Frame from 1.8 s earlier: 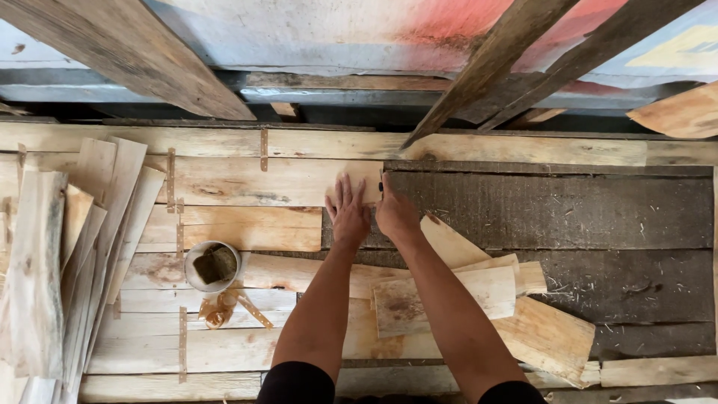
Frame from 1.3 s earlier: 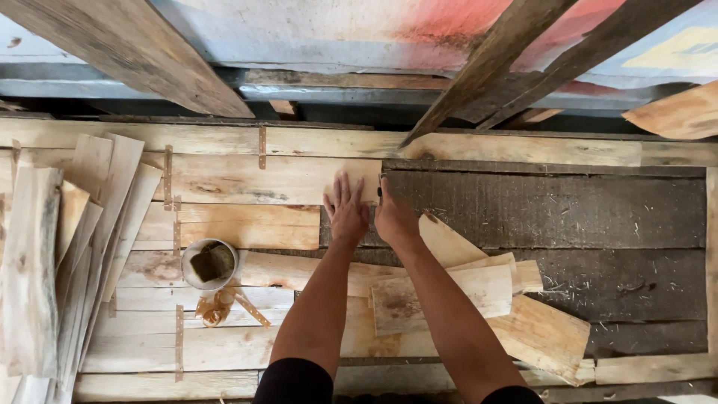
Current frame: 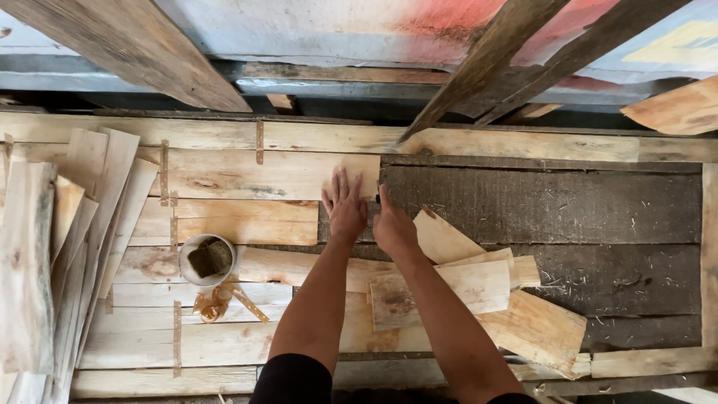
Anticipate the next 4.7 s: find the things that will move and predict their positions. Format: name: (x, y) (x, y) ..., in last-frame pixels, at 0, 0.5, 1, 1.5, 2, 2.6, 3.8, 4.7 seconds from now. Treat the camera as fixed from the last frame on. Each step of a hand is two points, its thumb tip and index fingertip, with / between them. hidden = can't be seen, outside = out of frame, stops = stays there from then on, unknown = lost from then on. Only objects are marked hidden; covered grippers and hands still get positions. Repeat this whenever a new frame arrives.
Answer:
small black-handled utility knife: (378, 199) (378, 203) (378, 206) (377, 209) (378, 211) (378, 214) (383, 183) (379, 173)
right hand: (376, 216)/(386, 184) (376, 221)/(386, 191) (375, 223)/(386, 192) (376, 228)/(386, 194) (376, 232)/(386, 197) (377, 234)/(387, 200) (381, 201)/(393, 168) (377, 188)/(389, 157)

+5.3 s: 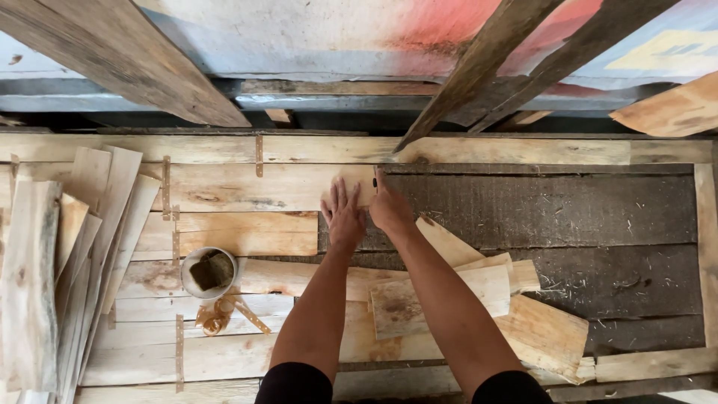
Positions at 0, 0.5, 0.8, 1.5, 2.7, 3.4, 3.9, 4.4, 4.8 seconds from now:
small black-handled utility knife: (375, 182) (375, 187) (376, 190) (377, 205) (385, 211) (377, 180) (376, 179) (376, 182) (377, 188)
right hand: (375, 195)/(383, 166) (374, 201)/(383, 172) (373, 205)/(382, 176) (375, 221)/(383, 191) (385, 228)/(393, 198) (378, 193)/(385, 164) (376, 192)/(383, 165) (378, 192)/(384, 167) (377, 201)/(383, 174)

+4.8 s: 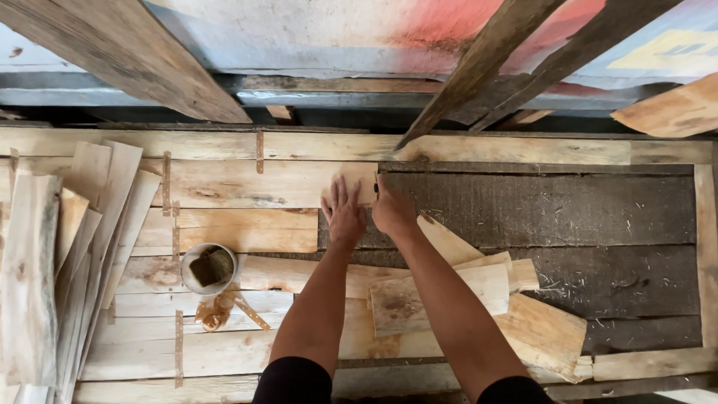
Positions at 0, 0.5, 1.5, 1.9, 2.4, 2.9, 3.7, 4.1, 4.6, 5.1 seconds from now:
small black-handled utility knife: (376, 187) (376, 205) (378, 228) (382, 200) (377, 179) (376, 179) (373, 184) (373, 191) (377, 219) (384, 225)
right hand: (376, 200)/(382, 174) (376, 221)/(383, 190) (379, 248)/(386, 216) (381, 217)/(391, 187) (377, 194)/(386, 167) (375, 194)/(385, 166) (374, 196)/(380, 169) (371, 206)/(380, 177) (376, 241)/(382, 206) (384, 243)/(391, 214)

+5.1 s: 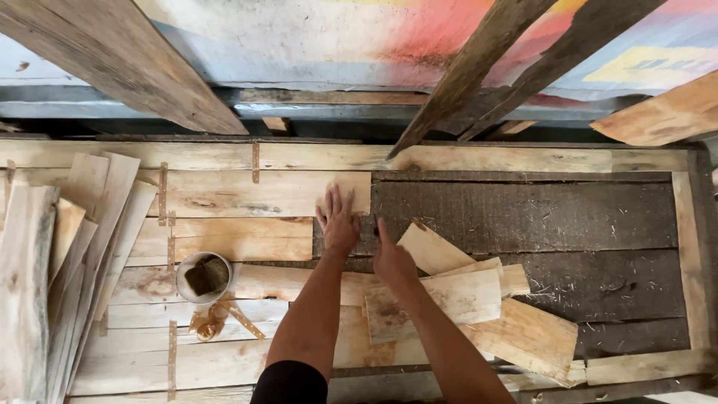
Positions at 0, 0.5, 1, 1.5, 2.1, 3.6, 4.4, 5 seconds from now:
small black-handled utility knife: (377, 230) (369, 187) (367, 189) (366, 191) (366, 193) (367, 203) (370, 222) (371, 230)
right hand: (378, 248)/(384, 218) (369, 202)/(377, 174) (367, 204)/(375, 174) (365, 210)/(375, 177) (365, 210)/(375, 179) (367, 222)/(374, 189) (368, 245)/(378, 209) (371, 253)/(380, 219)

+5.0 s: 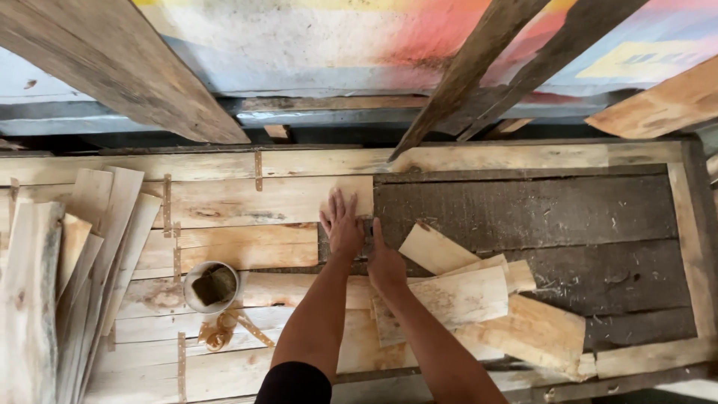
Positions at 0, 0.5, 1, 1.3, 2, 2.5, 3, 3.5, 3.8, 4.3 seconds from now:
small black-handled utility knife: (372, 230) (381, 246) (383, 211) (376, 194) (372, 191) (371, 194) (370, 196) (371, 199) stops
right hand: (373, 253)/(381, 219) (380, 270)/(389, 235) (381, 230)/(393, 199) (377, 212)/(385, 182) (371, 212)/(381, 179) (372, 215)/(380, 182) (368, 214)/(378, 183) (371, 219)/(378, 188) stops

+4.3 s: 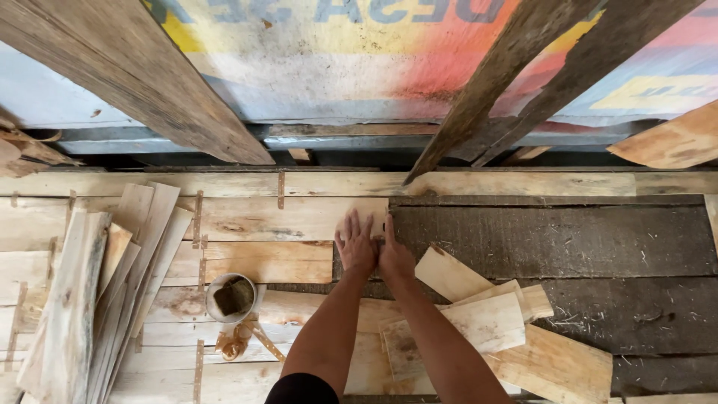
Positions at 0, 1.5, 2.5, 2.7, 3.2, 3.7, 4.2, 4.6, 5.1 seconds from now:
small black-handled utility knife: (384, 227) (387, 228) (382, 217) (382, 218) (383, 222) (384, 224) (384, 226) (384, 226) (383, 242)
right hand: (381, 245)/(392, 215) (386, 245)/(396, 216) (380, 234)/(390, 205) (381, 236)/(390, 205) (382, 240)/(392, 210) (376, 241)/(391, 212) (378, 243)/(391, 214) (377, 242)/(391, 215) (379, 261)/(393, 231)

